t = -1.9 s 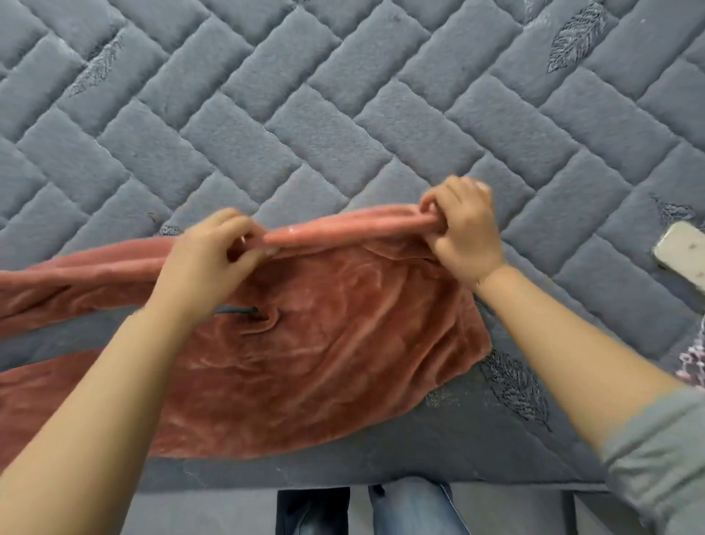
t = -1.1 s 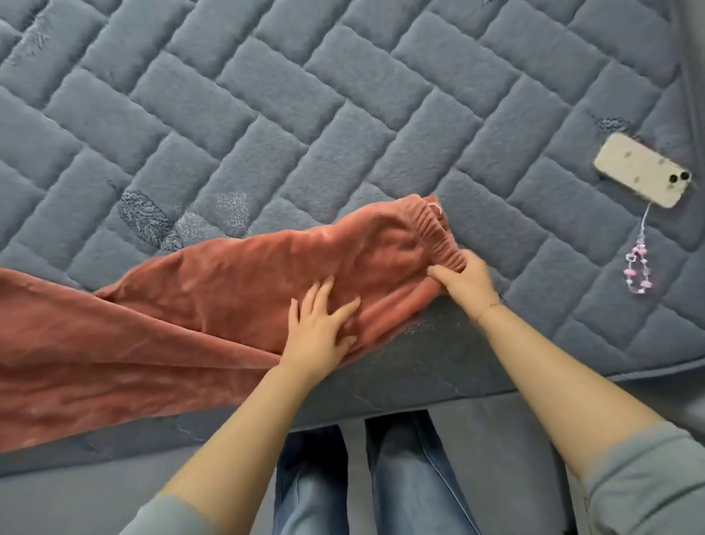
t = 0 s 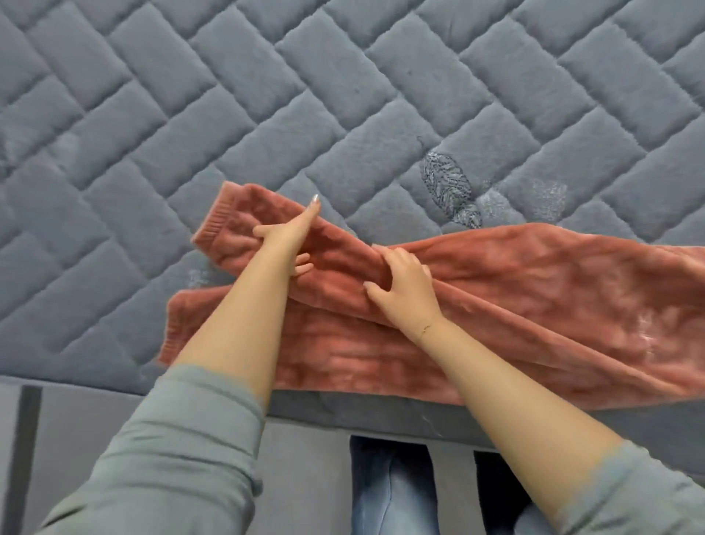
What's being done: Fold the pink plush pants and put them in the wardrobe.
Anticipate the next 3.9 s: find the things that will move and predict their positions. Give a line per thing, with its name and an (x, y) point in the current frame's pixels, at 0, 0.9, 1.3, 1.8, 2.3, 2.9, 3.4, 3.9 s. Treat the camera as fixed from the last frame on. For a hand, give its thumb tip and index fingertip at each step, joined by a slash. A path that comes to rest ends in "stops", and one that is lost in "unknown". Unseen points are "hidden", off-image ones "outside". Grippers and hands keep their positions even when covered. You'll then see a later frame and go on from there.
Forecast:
pink plush pants: (474, 314) (444, 328) (492, 325) outside (652, 324) (655, 351) (568, 338) (564, 333)
left hand: (319, 195)/(264, 232) (198, 353)/(211, 349) (326, 327)/(299, 293) outside outside (570, 307)/(582, 314) (535, 316)/(498, 310) (539, 404)/(475, 395)
right hand: (368, 283)/(372, 250) (366, 388)/(349, 366) (485, 337)/(458, 329) outside outside outside/(667, 318) (615, 327)/(591, 308) (531, 290)/(505, 226)

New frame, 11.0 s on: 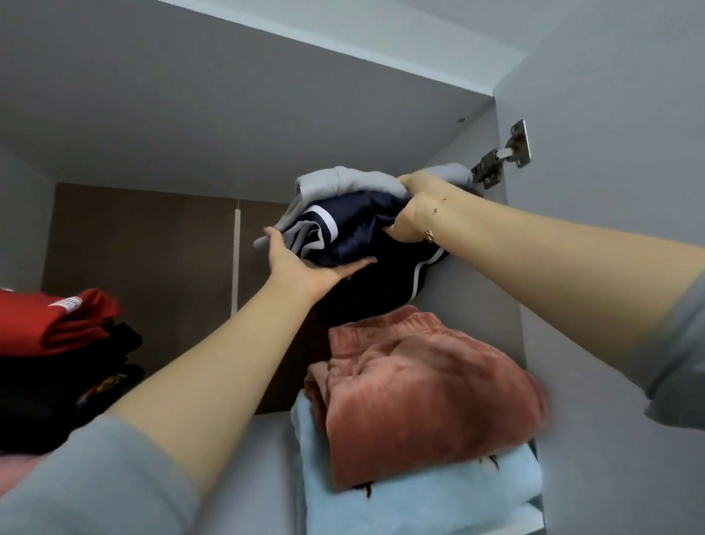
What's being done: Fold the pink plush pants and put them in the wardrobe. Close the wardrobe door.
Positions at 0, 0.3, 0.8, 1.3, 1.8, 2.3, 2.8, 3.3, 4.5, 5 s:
pink plush pants: (419, 403) (419, 403) (419, 403) (405, 440) (398, 416) (407, 417) (407, 417) (407, 417) hidden hidden
folded gray and navy clothes: hidden (397, 305) (403, 325) (409, 345) (391, 340) stops
white wardrobe door with black handle: (622, 221) (622, 221) (622, 221) (622, 221) (622, 221) (622, 221) (622, 221) outside outside outside

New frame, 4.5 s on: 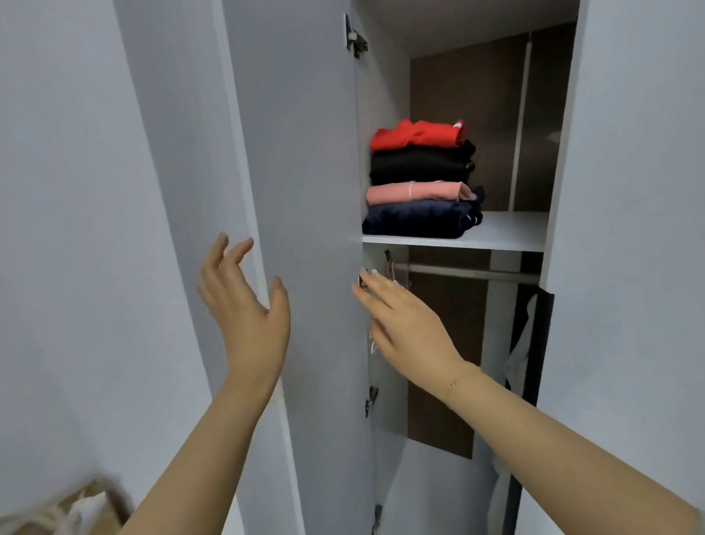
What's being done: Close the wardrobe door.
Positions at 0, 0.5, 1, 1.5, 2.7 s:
white wardrobe door with black handle: (628, 287) (628, 287) (628, 287) (640, 249) (646, 237)
plain white wardrobe door: (311, 276) (300, 268) (351, 253) (425, 233) (421, 220)
left hand: (272, 280)/(248, 241) (283, 289)/(253, 268) (359, 289)/(357, 266) (499, 272)/(485, 242) (498, 261)/(499, 237)
right hand: (376, 321)/(359, 287) (383, 312)/(370, 282) (436, 294)/(430, 267) (539, 269)/(546, 240) (536, 269)/(539, 237)

